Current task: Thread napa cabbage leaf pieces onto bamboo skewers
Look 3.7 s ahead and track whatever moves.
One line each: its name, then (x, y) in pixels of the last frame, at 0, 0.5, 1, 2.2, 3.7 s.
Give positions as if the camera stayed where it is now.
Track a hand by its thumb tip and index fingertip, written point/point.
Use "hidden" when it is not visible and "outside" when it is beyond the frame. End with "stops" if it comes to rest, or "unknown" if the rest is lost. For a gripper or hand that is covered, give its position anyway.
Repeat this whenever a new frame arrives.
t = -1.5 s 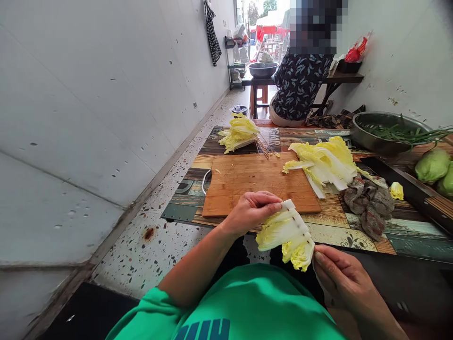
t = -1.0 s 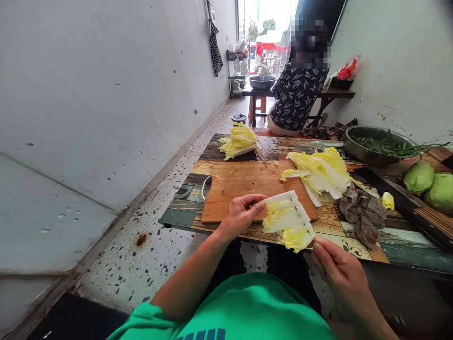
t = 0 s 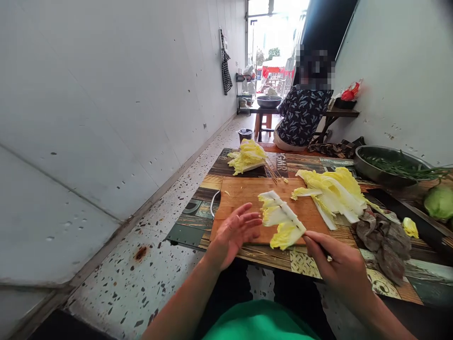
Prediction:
skewer loaded with cabbage pieces: (282, 220) (256, 206) (253, 202) (251, 206) (281, 145)
left hand: (244, 216)/(251, 205) (237, 198)/(243, 190) (255, 217)/(252, 196) (262, 236)/(259, 218) (242, 225)/(242, 213)
right hand: (308, 239)/(300, 236) (281, 219)/(276, 225) (277, 223)/(267, 213) (278, 240)/(271, 230) (286, 164)/(289, 159)

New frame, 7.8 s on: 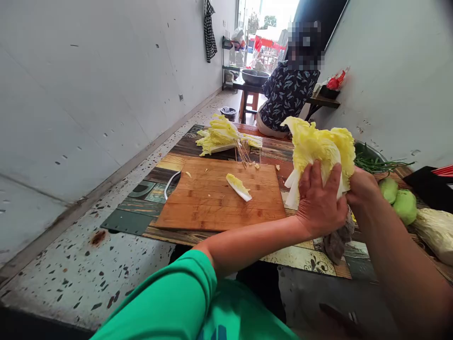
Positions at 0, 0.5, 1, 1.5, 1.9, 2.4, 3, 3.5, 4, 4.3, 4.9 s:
pile of loose cabbage leaves: (319, 154) (230, 173) (231, 176) stops
bamboo skewer: hidden hidden hidden (280, 229) (278, 264) (236, 287) (225, 264) (225, 246) (225, 248) (228, 250) (233, 250)
long narrow cabbage leaf piece: hidden hidden hidden hidden (244, 170) (191, 306) (174, 278) (178, 272) (174, 276) (177, 276) (193, 268)
left hand: (343, 198)/(333, 164) (260, 207)/(241, 175) (220, 185)/(226, 175) unknown
right hand: (323, 158)/(306, 160) (223, 159)/(223, 158) (229, 153)/(231, 149) (281, 240)/(264, 234) (276, 311)/(264, 289) (240, 299)/(234, 271) (238, 273)/(227, 258) (241, 260)/(229, 244) (242, 266)/(231, 247) (243, 267)/(233, 250) (245, 266)/(234, 252)

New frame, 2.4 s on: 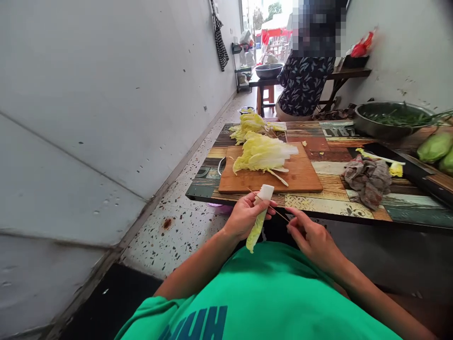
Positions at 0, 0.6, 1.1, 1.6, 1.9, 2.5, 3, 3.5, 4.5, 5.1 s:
bamboo skewer: (285, 217) (274, 201) (273, 191) (273, 190) (276, 191) (279, 191) (282, 195) (327, 191) (302, 189) (301, 189)
long narrow cabbage leaf piece: (259, 217) (242, 209) (245, 206) (245, 203) (247, 202) (256, 197) (269, 195) (310, 197) (287, 199) (288, 199)
left hand: (276, 200)/(271, 199) (251, 184)/(252, 186) (250, 180)/(254, 184) (253, 178)/(257, 185) (257, 179)/(261, 186) (266, 180)/(271, 188) (277, 186)/(280, 196) (276, 157)/(280, 155) (265, 164)/(263, 172) (264, 163)/(265, 171)
right hand: (289, 223)/(281, 209) (285, 205)/(275, 198) (286, 196)/(275, 190) (288, 196)/(277, 191) (289, 197)/(279, 192) (290, 198)/(280, 193) (292, 197)/(284, 199) (334, 197)/(329, 198) (311, 193)/(303, 193) (312, 194)/(304, 195)

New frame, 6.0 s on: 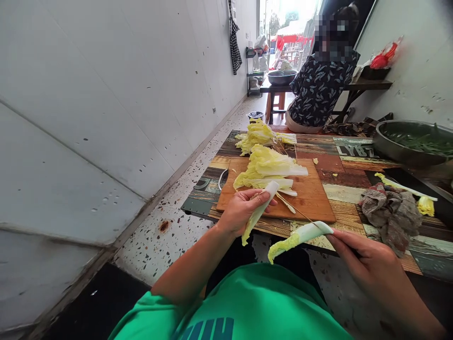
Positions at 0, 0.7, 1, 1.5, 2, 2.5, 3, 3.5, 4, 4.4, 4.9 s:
bamboo skewer: (316, 225) (316, 225) (313, 223) (304, 219) (334, 227) (348, 225) (324, 221) (322, 221) (325, 223) (327, 226) (324, 227)
long narrow cabbage leaf piece: (299, 237) (298, 238) (295, 243) (283, 237) (313, 232) (324, 227) (302, 233) (301, 234) (303, 236) (304, 245) (301, 249)
pale cabbage leaf piece: (259, 212) (263, 209) (265, 210) (290, 213) (308, 223) (318, 217) (298, 220) (297, 221) (298, 225) (297, 230) (295, 233)
pale cabbage leaf piece: hidden hidden hidden hidden hidden (282, 174) (267, 203) (267, 202) (272, 200) (274, 201) (279, 209)
left hand: (275, 193)/(275, 200) (278, 196)/(278, 202) (281, 200)/(281, 204) (296, 212)/(296, 214) (276, 186)/(279, 181) (287, 174)/(287, 179) (287, 186)/(283, 190) (286, 186)/(283, 190) (293, 187)/(288, 195) (292, 192)/(289, 200) (299, 201)/(293, 211)
right hand: (332, 237)/(321, 237) (328, 235)/(318, 236) (322, 232)/(313, 235) (311, 226)/(302, 230) (343, 236)/(330, 234) (359, 239)/(343, 231) (332, 230)/(320, 226) (333, 233)/(319, 228) (334, 234)/(321, 229) (335, 237)/(320, 232) (332, 235)/(316, 232)

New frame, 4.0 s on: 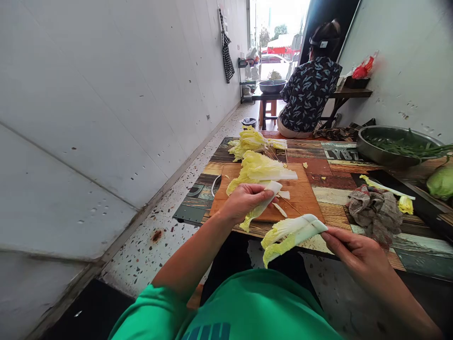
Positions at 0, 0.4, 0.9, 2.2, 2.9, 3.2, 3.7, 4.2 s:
bamboo skewer: (314, 225) (315, 227) (312, 229) (342, 233) (327, 229) (315, 225) (320, 221) (314, 223)
long narrow cabbage leaf piece: (294, 239) (294, 247) (291, 251) (319, 246) (301, 241) (292, 238) (298, 232) (293, 237)
pale cabbage leaf piece: (289, 228) (288, 233) (285, 236) (314, 233) (298, 228) (291, 226) (293, 221) (289, 224)
pale cabbage leaf piece: (261, 205) (264, 206) (268, 213) (310, 220) (294, 214) (286, 213) (291, 208) (286, 212)
frilly cabbage leaf piece: hidden hidden hidden (279, 185) (262, 186) (267, 197) (239, 179) (262, 199)
left hand: (280, 191)/(277, 199) (280, 196)/(278, 204) (286, 204)/(282, 214) (283, 195)/(279, 196) (276, 173)/(270, 173) (279, 187)/(274, 185) (233, 161)/(232, 162) (273, 187)/(271, 188)
right hand: (321, 235)/(310, 231) (322, 238)/(309, 234) (319, 236)/(305, 234) (350, 248)/(338, 245) (332, 238)/(318, 234) (319, 232)/(308, 230) (325, 232)/(321, 236) (319, 233)/(309, 232)

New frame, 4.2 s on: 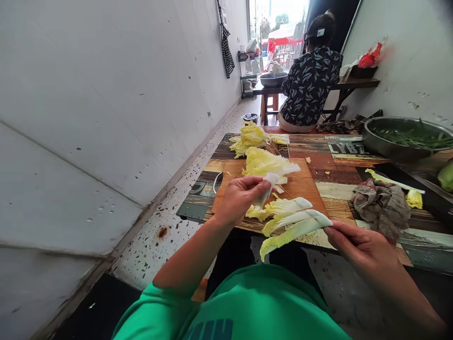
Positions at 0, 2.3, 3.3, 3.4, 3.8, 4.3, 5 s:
bamboo skewer: (316, 219) hidden (345, 228) (346, 228) (346, 229) (345, 229) (357, 208)
long narrow cabbage leaf piece: (294, 233) hidden (317, 246) (317, 246) (317, 246) (318, 250) (328, 208)
pale cabbage leaf piece: (290, 220) hidden (312, 227) (312, 228) (312, 228) (312, 230) (326, 193)
pale cabbage leaf piece: (287, 208) hidden (309, 216) (309, 217) (309, 217) (310, 218) (321, 184)
frilly cabbage leaf piece: (263, 195) hidden (302, 207) (303, 207) (303, 207) (303, 209) (318, 177)
short cabbage leaf piece: hidden (289, 200) (287, 191) (288, 191) (290, 194) (296, 196) (317, 170)
left hand: (273, 182)/(271, 184) (286, 200)/(289, 201) (299, 187)/(294, 189) (299, 187)/(294, 188) (302, 189)/(297, 189) (304, 195)/(302, 192) (279, 177)/(286, 177)

